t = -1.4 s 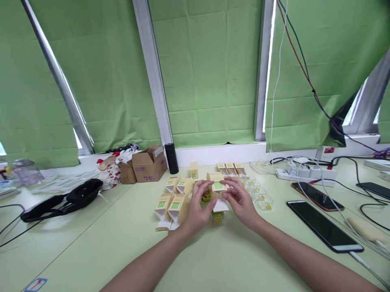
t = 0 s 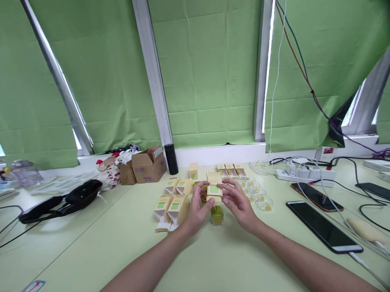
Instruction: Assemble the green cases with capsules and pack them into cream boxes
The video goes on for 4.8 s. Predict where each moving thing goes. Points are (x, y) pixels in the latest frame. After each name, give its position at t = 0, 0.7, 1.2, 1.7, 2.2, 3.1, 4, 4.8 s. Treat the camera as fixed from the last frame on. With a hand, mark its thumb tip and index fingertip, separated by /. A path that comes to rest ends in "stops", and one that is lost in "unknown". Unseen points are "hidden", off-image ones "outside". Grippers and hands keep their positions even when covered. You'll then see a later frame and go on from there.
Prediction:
cream box with green label: (214, 190) (215, 190) (214, 189) (215, 190) (214, 190) (212, 187) (207, 186) (206, 191)
left hand: (214, 198)/(209, 186) (215, 198)/(209, 187) (215, 197)/(212, 185) (215, 196)/(212, 186) (214, 195)/(212, 186) (215, 196)/(211, 185) (210, 189)/(204, 182) (208, 195)/(202, 185)
right hand: (224, 197)/(218, 186) (223, 199)/(217, 187) (222, 200)/(217, 187) (221, 199)/(217, 188) (221, 197)/(216, 188) (220, 198)/(215, 187) (218, 212)/(211, 192) (224, 216)/(221, 208)

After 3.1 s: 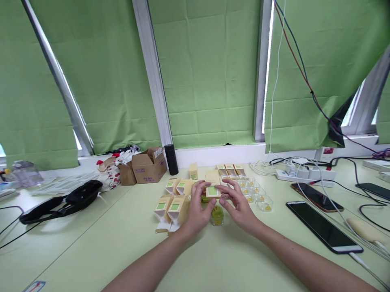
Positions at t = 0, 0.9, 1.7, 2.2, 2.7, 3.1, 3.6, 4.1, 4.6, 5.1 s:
cream box with green label: (213, 187) (207, 187) (206, 192) (216, 208) (216, 208) (216, 207) (217, 209) (217, 210) (218, 212) (219, 213)
green case with clear lid: (217, 215) (217, 215) (222, 210) (227, 204) (227, 204) (228, 205) (228, 204) (228, 204) (229, 183) (221, 191)
left hand: (215, 197)/(212, 185) (211, 189)/(204, 183) (209, 196)/(202, 185) (215, 208)/(210, 193) (212, 199)/(213, 204) (211, 197)/(214, 192) (207, 204)/(210, 187) (204, 206)/(208, 187) (204, 206)/(210, 188) (205, 206)/(212, 188)
right hand: (220, 199)/(216, 187) (218, 212)/(211, 192) (224, 216)/(221, 208) (230, 210)/(229, 205) (230, 210)/(228, 205) (230, 210)/(229, 206) (229, 210)/(229, 205) (231, 210)/(229, 206) (233, 185)/(231, 175) (224, 194)/(220, 184)

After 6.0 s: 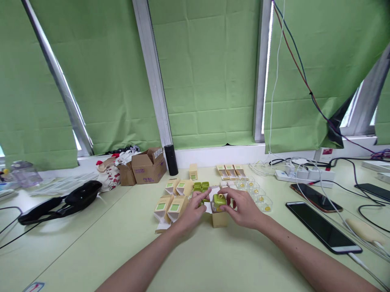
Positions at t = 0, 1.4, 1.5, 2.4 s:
green case with clear lid: (219, 201) (217, 209) stops
right hand: (222, 205)/(218, 197) (219, 205)/(218, 209) (219, 205)/(218, 210) (226, 195)/(222, 194)

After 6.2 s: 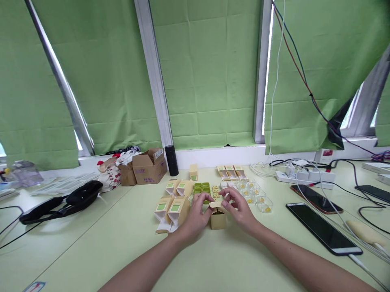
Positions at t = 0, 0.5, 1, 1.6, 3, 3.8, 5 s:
right hand: (222, 200)/(220, 197) (221, 207)/(222, 205) (222, 210)/(223, 210) (222, 212)/(223, 212) (227, 209)/(223, 203) (232, 207)/(226, 205) (231, 213)/(229, 213)

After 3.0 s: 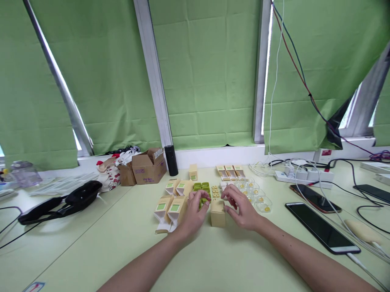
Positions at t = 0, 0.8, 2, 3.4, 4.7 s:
cream box with green label: (218, 214) (219, 210) (220, 209) (203, 173) hidden
right hand: (227, 208)/(223, 202) (231, 207)/(226, 205) (231, 213)/(229, 213) stops

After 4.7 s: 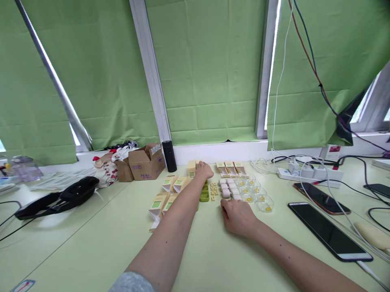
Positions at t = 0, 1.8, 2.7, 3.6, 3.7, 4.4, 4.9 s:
empty green case base: hidden (194, 206) (208, 208) (209, 202) stops
right hand: (228, 214)/(226, 213) (223, 215)/(224, 216) (214, 215)/(211, 204) (214, 209)/(210, 196) stops

